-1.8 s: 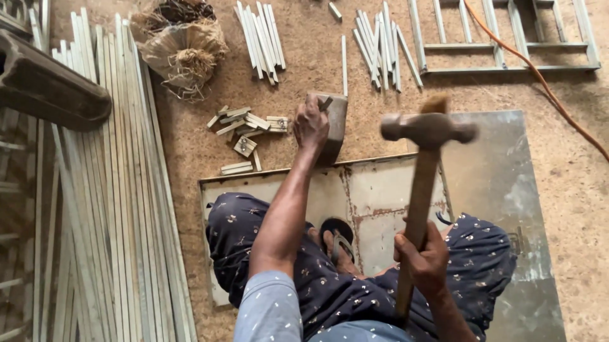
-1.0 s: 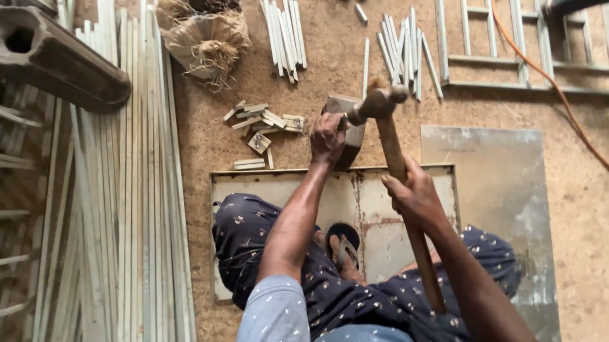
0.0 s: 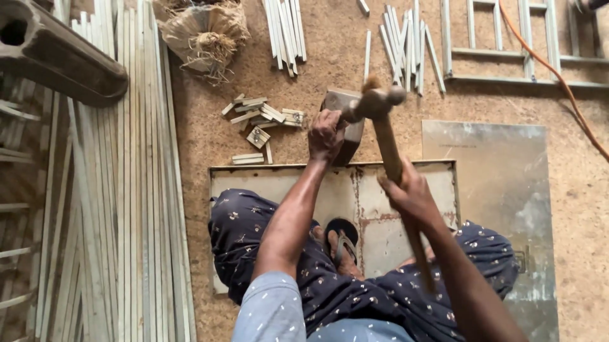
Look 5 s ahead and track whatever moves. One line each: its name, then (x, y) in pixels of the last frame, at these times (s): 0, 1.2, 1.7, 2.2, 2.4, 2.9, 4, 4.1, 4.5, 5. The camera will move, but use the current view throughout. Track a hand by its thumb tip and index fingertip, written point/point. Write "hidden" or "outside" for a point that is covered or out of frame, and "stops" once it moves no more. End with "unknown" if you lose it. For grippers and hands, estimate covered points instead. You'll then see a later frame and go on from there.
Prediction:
ball-peen hammer with wooden handle: (392, 165) (433, 141) (401, 137) (400, 245) (395, 251) (395, 250) (426, 171) (469, 147) (405, 125) (399, 241)
left hand: (345, 121)/(340, 113) (332, 121)/(331, 120) (336, 125)/(332, 124) (322, 122)/(321, 122) (334, 113)/(329, 108) (334, 114)/(330, 119) (328, 118)/(326, 124) (327, 115)/(324, 120) (330, 119)/(327, 120) (326, 123)/(323, 119)
right hand: (379, 177)/(390, 165) (412, 176)/(421, 166) (395, 158)/(401, 153) (389, 246)/(393, 242) (384, 250)/(386, 249) (384, 249)/(386, 247) (409, 200)/(416, 183) (433, 198)/(446, 179) (396, 156)/(405, 145) (390, 249)/(393, 247)

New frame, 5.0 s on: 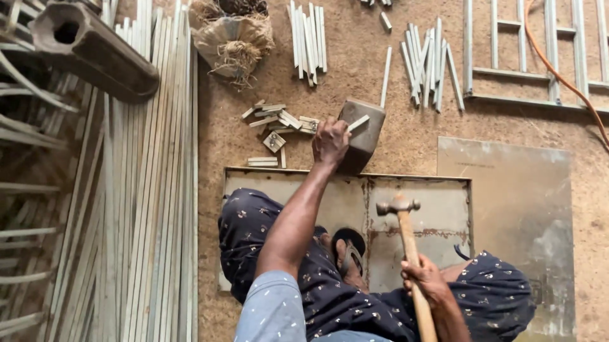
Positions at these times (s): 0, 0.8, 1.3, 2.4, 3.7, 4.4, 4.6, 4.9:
ball-peen hammer with wooden handle: (411, 255) (415, 264) (412, 247) (420, 245) (406, 261) (429, 165) (421, 182) (487, 159)
short square metal bar: (263, 160) (263, 160) (263, 160) (273, 145) (367, 131) stops
left hand: (347, 132)/(345, 128) (310, 66)/(303, 65) (248, 122)/(242, 112) (274, 145)/(271, 148) (369, 134)/(367, 128) stops
right hand: (401, 262)/(404, 260) (410, 279)/(409, 275) (408, 260)/(405, 256) (413, 254)/(411, 251) (394, 258)/(396, 255) (422, 192)/(430, 189) (409, 207)/(418, 189) (437, 196)/(462, 190)

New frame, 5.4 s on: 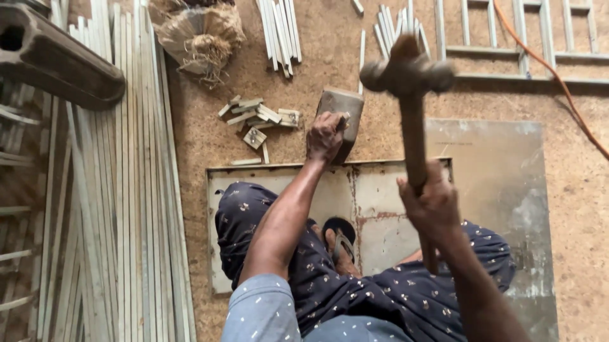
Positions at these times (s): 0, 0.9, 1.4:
ball-peen hammer with wooden handle: (415, 152) (409, 214) (484, 125)
left hand: (347, 120)/(345, 117) (334, 120)/(335, 121) (329, 120)/(324, 121)
right hand: (401, 181)/(415, 166) (397, 233)/(402, 217) (435, 159)/(457, 143)

